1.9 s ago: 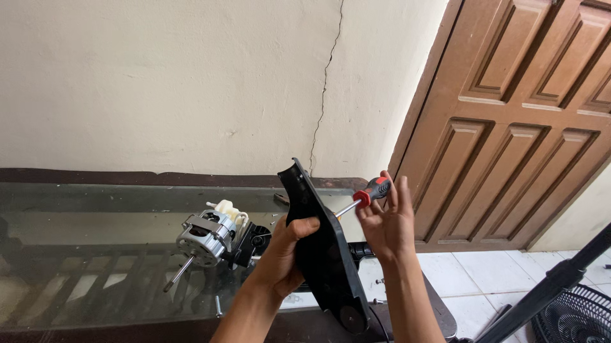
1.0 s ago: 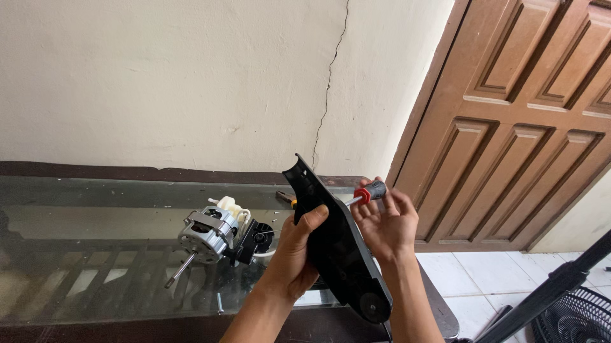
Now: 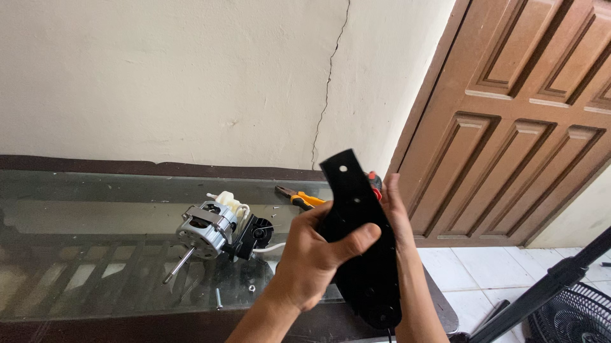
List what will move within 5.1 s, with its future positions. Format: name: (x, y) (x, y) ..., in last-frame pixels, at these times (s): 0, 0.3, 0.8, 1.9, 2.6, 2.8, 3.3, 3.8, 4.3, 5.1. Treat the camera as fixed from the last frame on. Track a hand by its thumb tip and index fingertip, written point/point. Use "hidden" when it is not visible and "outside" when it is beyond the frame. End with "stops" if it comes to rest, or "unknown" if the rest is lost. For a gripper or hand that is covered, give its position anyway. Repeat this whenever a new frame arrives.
black plastic housing cover: (361, 238) (371, 252) (360, 243) (331, 234) (330, 239) (323, 240) (305, 227) (263, 208) (254, 217) (262, 198)
red and black screwdriver: (376, 188) hidden hidden (357, 190) (362, 194) (363, 194) (362, 192) (389, 190) (412, 197) (382, 204)
left hand: (375, 234)/(371, 230) (388, 254)/(381, 251) (373, 245)/(368, 243) (322, 205)/(329, 210) (318, 197)/(342, 204) (312, 195)/(338, 196) (295, 193)/(317, 198) (276, 186)/(276, 193) (276, 199)/(261, 202) (273, 167)/(252, 176)
right hand: (387, 180)/(360, 180) (375, 185)/(346, 191) (376, 178)/(355, 179) (378, 179)/(367, 179) (382, 181)/(371, 185) (384, 182)/(374, 183) (390, 184)/(386, 185) (410, 179)/(428, 178) (407, 181)/(426, 177) (395, 200)/(414, 205)

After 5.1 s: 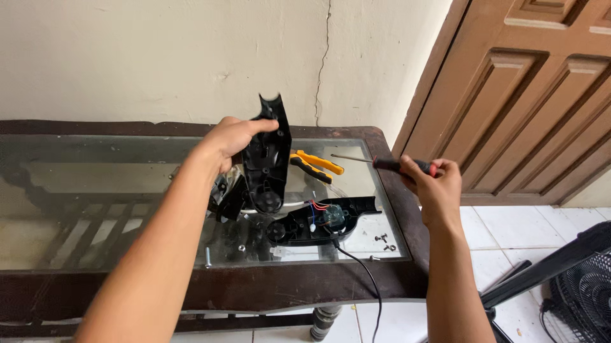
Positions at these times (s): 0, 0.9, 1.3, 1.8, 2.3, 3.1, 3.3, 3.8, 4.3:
black plastic housing cover: (267, 157) (246, 136) (298, 162) (324, 176) (345, 171) (386, 131) (381, 130) stops
red and black screwdriver: (379, 164) (362, 175) (356, 175) stops
small translucent gray plastic clip: (281, 252) (281, 252) (281, 252) (281, 252) (281, 252) (269, 235) (282, 215) (292, 219) (293, 220)
left hand: (276, 124)/(257, 135) (223, 133)/(237, 132) (279, 164)/(298, 178) (304, 183)/(311, 157) (265, 195)/(267, 185) (281, 247)/(277, 244) (294, 226)/(307, 203) (291, 227)/(307, 211) (290, 222)/(301, 206)
right hand: (408, 157)/(430, 162) (391, 185)/(408, 184) (403, 153)/(415, 151) (379, 196)/(357, 166) (404, 177)/(379, 170) (431, 146)/(403, 153) stops

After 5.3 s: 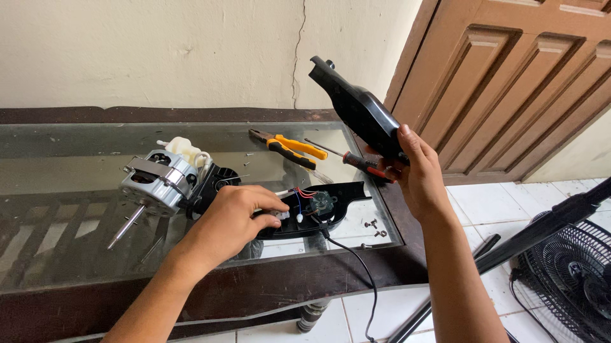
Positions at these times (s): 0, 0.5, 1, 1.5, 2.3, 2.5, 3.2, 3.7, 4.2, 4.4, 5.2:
black plastic housing cover: (360, 110) (354, 114) (351, 118) (332, 142) (331, 144) (339, 133) (332, 149) (334, 137) stops
black housing half with wired switch: (311, 208) (311, 208) (311, 208) (311, 208) (311, 208) (311, 208) (311, 208) (311, 208) (310, 214) (311, 211) (309, 228)
left hand: (284, 222)/(291, 204) (281, 220)/(291, 205) (279, 222)/(289, 193) (285, 256)/(277, 193) (283, 263)/(270, 188) (274, 262)/(258, 183) (270, 305)/(255, 239) (263, 316)/(246, 252) (259, 293)/(222, 238) (259, 298)/(218, 242) (260, 311)/(226, 244)
right hand: (408, 127)/(380, 133) (401, 131)/(377, 133) (396, 134)/(375, 135) (366, 163)/(363, 140) (349, 178)/(357, 137) (351, 159)/(363, 123) (352, 189)/(359, 161) (370, 255)/(384, 239) (369, 234)/(373, 223) (360, 238)/(372, 221) (353, 266)/(374, 236)

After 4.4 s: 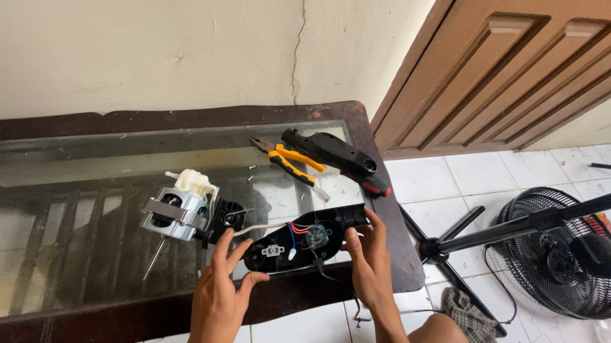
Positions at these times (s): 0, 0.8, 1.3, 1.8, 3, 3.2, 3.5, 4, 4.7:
black housing half with wired switch: (305, 240) (304, 252) (311, 253) (314, 258) (309, 258) (307, 261) (304, 256) (306, 256) (310, 249)
small translucent gray plastic clip: (273, 251) (273, 251) (273, 251) (273, 251) (273, 251) (273, 251) (273, 251) (263, 266) hidden
left hand: (264, 274)/(227, 232) (265, 285)/(234, 235) (302, 250)/(305, 237) (310, 251)/(318, 245) (311, 256)/(315, 230) (311, 248)/(310, 229) (260, 247)/(260, 235) (264, 274)/(260, 258) (262, 234)/(260, 221)
right hand: (351, 229)/(364, 209) (343, 248)/(364, 219) (341, 248)/(362, 218) (337, 246)/(358, 216) (322, 249)/(353, 214) (324, 249)/(354, 214) (326, 247)/(355, 212) (332, 250)/(360, 214) (336, 248)/(370, 215)

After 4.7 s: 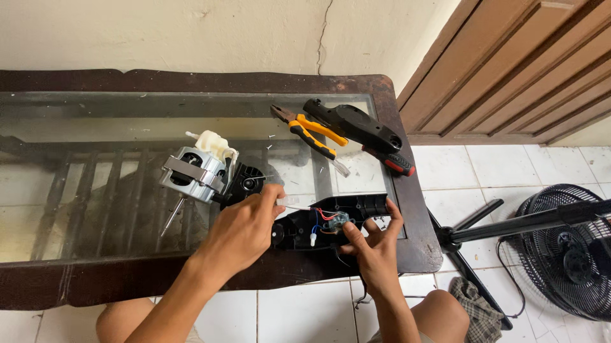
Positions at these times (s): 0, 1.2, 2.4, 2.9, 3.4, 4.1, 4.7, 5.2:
small translucent gray plastic clip: hidden (282, 227) (271, 248) (273, 233) hidden hidden (286, 226) (236, 246)
left hand: (276, 207)/(275, 194) (280, 235)/(276, 222) (299, 243)/(287, 240) (295, 238)/(291, 233) (297, 234)/(307, 209) (268, 223)/(269, 227) (289, 237)/(283, 221) (242, 258)/(242, 235)
right hand: (348, 227)/(385, 198) (345, 232)/(400, 210) (345, 230)/(403, 208) (341, 231)/(396, 205) (340, 230)/(393, 204) stops

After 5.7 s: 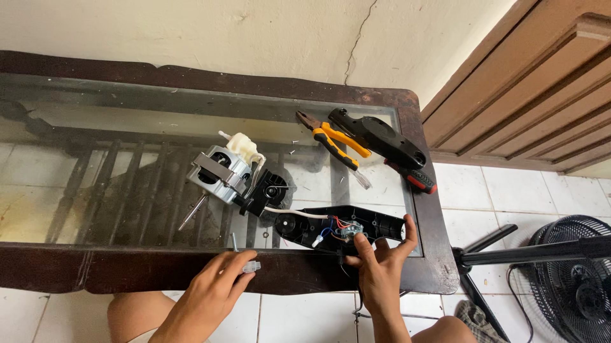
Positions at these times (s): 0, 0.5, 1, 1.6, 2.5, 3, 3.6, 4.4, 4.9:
small translucent gray plastic clip: (250, 267) (250, 263) (242, 264) (231, 256) (235, 261) stops
left hand: (249, 277)/(250, 254) (247, 270)/(249, 248) (239, 274)/(237, 250) (222, 270)/(219, 239) (230, 265)/(228, 255) (237, 275)/(231, 265) (229, 267)/(230, 247) (233, 270)/(237, 255) (232, 269)/(238, 255)
right hand: (359, 236)/(408, 216) (360, 237)/(407, 217) (361, 237)/(409, 216) (368, 237)/(415, 214) stops

